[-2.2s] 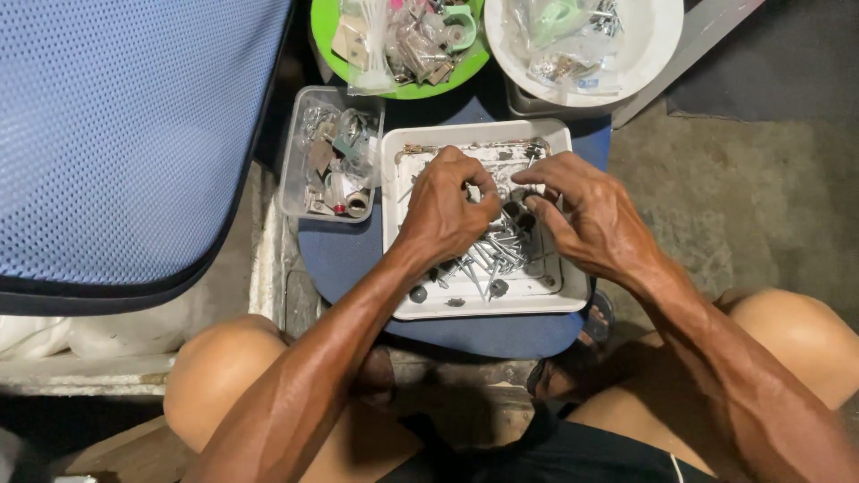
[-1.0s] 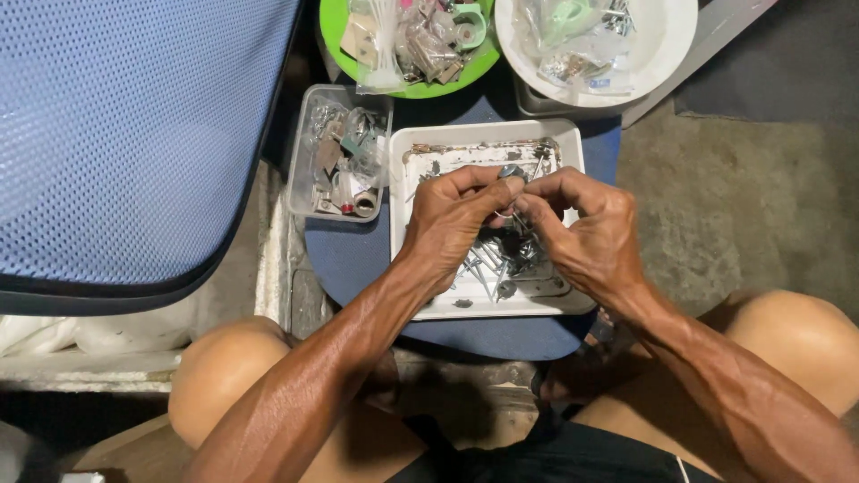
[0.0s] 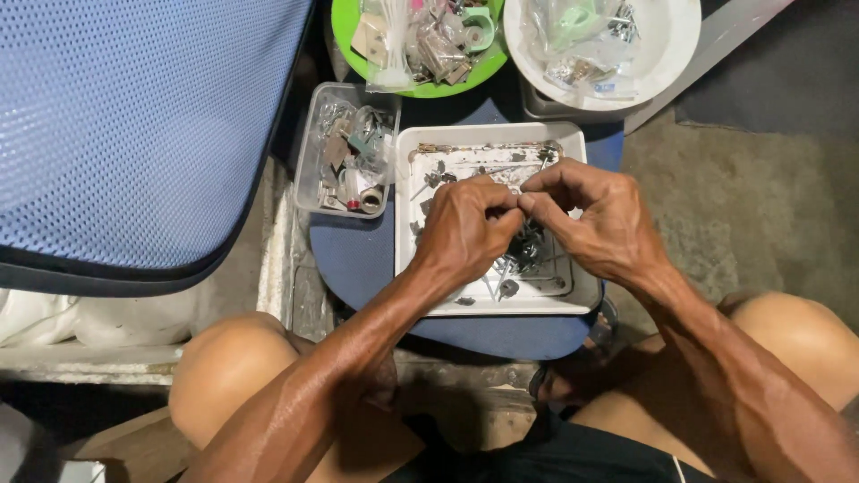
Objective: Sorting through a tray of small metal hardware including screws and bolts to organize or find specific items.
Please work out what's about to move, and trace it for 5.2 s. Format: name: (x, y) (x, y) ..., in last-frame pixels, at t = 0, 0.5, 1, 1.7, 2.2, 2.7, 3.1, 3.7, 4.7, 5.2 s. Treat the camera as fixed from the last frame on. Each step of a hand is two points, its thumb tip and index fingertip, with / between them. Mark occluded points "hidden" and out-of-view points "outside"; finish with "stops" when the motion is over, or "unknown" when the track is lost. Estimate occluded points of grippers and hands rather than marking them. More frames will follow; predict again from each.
left hand: (522, 211)/(528, 212) (473, 200)/(478, 197) (471, 180)/(466, 182) (511, 200)/(519, 198) (534, 192)/(533, 184) (518, 200)/(500, 196) (467, 178)/(478, 170) (478, 211)/(468, 219) (530, 193)/(518, 192) (480, 168)/(479, 171)
right hand: (530, 197)/(526, 188) (544, 230)/(543, 238) (554, 187)/(543, 168) (550, 205)/(543, 186) (533, 187)/(536, 183) (565, 186)/(564, 188) (565, 242)/(555, 231) (540, 269)/(533, 261) (524, 198)/(536, 185) (543, 205)/(564, 206)

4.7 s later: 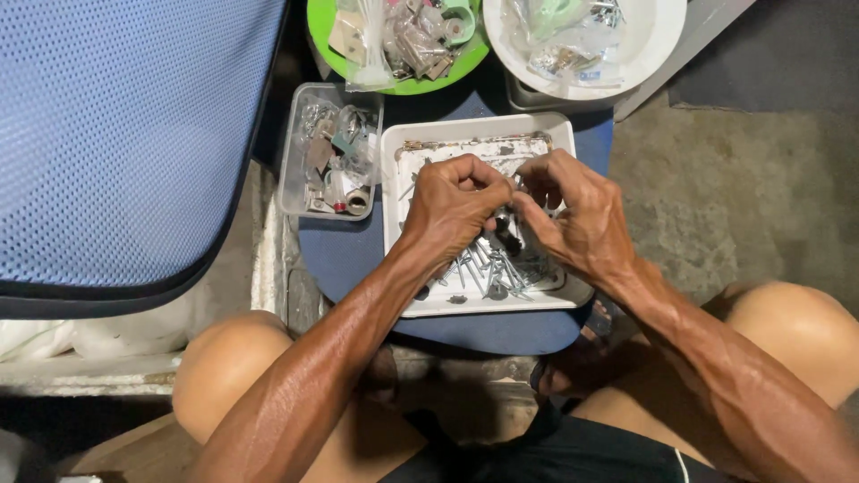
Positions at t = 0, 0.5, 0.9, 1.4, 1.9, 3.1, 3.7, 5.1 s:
dark round washer: hidden hidden hidden hidden hidden (506, 207) (501, 177) (496, 196)
left hand: (517, 189)/(506, 188) (467, 165)/(467, 167) (445, 180)/(458, 176) (455, 199)/(470, 199) (468, 235)/(469, 229) (502, 206)/(515, 201) (486, 189)/(500, 182) (484, 202)/(496, 199)
right hand: (511, 194)/(523, 180) (531, 200)/(552, 201) (516, 237)/(518, 231) (514, 269)/(513, 260) (533, 211)/(535, 206) (526, 216)/(520, 216) (513, 222)/(509, 178) (520, 204)/(521, 210)

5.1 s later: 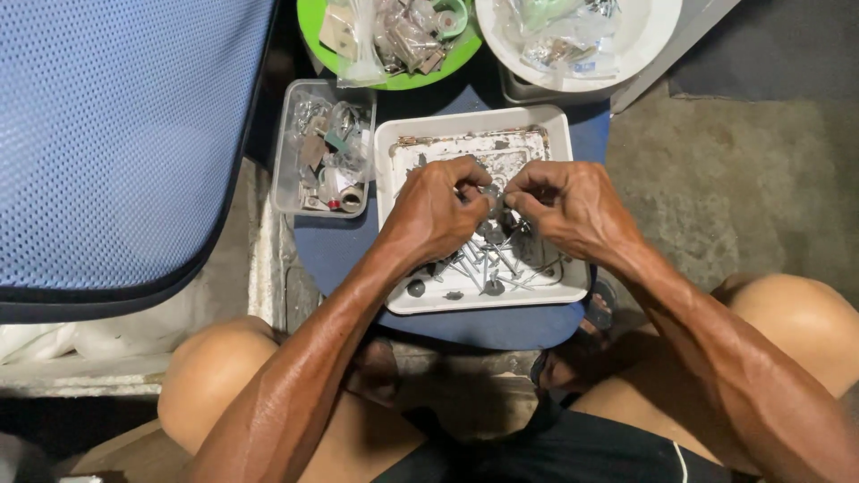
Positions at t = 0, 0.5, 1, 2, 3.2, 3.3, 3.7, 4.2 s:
silver screw: hidden hidden hidden hidden (511, 224) (507, 224) (504, 210) (500, 195)
dark round washer: hidden hidden hidden hidden hidden (489, 200) (495, 198) (496, 178)
left hand: (477, 199)/(490, 196) (477, 195)/(484, 185) (452, 172)/(463, 160) (498, 184)/(502, 174) (474, 223)/(474, 223) (477, 209)/(483, 207) (480, 213)/(492, 201) (482, 188)/(495, 176)
right hand: (514, 200)/(514, 206) (505, 185)/(497, 189) (497, 213)/(495, 209) (506, 187)/(512, 176) (527, 245)/(533, 241) (517, 238)/(523, 236) (517, 229)/(523, 225) (501, 214)/(501, 191)

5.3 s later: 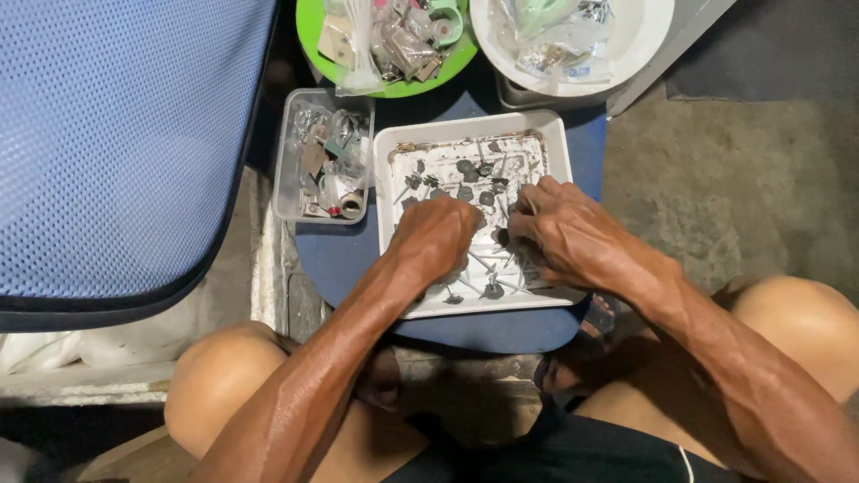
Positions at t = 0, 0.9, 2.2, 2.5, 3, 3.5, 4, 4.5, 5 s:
silver screw: hidden hidden (507, 208) (504, 200) (503, 204) (500, 186) (503, 198) hidden hidden
left hand: (457, 255)/(459, 250) (480, 212)/(483, 201) (498, 194)/(501, 185) (494, 190)/(495, 182) (494, 195)/(500, 185) (481, 182)/(492, 172) (489, 203)/(502, 199) (454, 173)/(462, 183) (432, 202)/(432, 202)
right hand: (528, 240)/(517, 249) (537, 194)/(537, 189) (518, 215)/(524, 220) (516, 213)/(526, 217) (516, 217)/(523, 222) (513, 210)/(505, 159) (507, 197)/(511, 197) (532, 232)/(523, 220) (519, 223)/(520, 223)

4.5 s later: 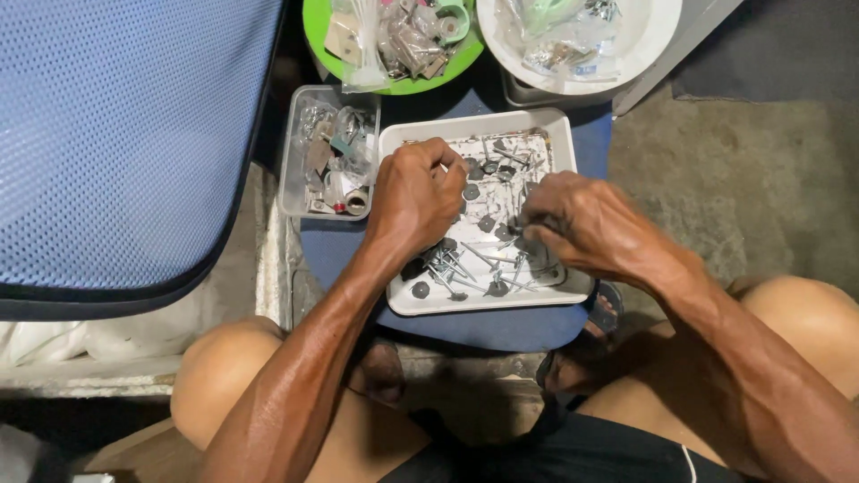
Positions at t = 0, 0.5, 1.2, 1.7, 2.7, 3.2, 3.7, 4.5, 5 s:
silver screw: hidden hidden (505, 204) (504, 200) (508, 185) hidden hidden hidden hidden
dark round washer: hidden hidden (474, 187) (489, 191) (506, 174) hidden hidden hidden hidden
left hand: (458, 173)/(466, 182) (436, 201)/(435, 202) (467, 191)/(472, 185) (479, 199)/(485, 192) (493, 191)/(502, 180) (465, 188)/(481, 183) (430, 188)/(437, 192) (479, 224)/(484, 222) (478, 196)/(483, 184)
right hand: (535, 232)/(526, 220) (522, 222)/(523, 223) (515, 215)/(520, 210) (522, 204)/(524, 208) (504, 214)/(514, 168) (527, 212)/(526, 188) (531, 268)/(529, 255) (541, 215)/(544, 201) (525, 216)/(525, 202)

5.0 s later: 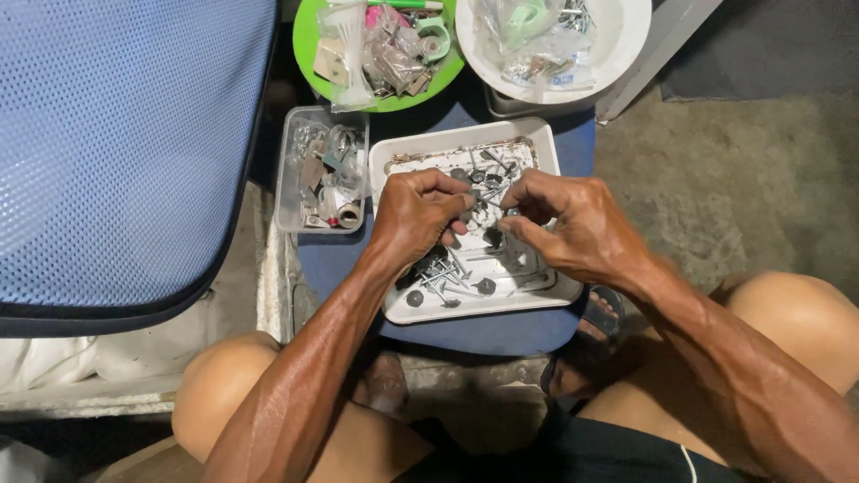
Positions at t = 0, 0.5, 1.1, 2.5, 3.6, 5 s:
left hand: (465, 204)/(469, 193) (479, 219)/(484, 206) (434, 216)/(437, 223) (437, 245)/(435, 245) (472, 217)/(476, 218) (419, 255)/(421, 248)
right hand: (509, 222)/(507, 208) (503, 230)/(503, 214) (513, 213)/(516, 196) (500, 245)/(498, 232) (493, 235)/(504, 237) (509, 207)/(509, 177)

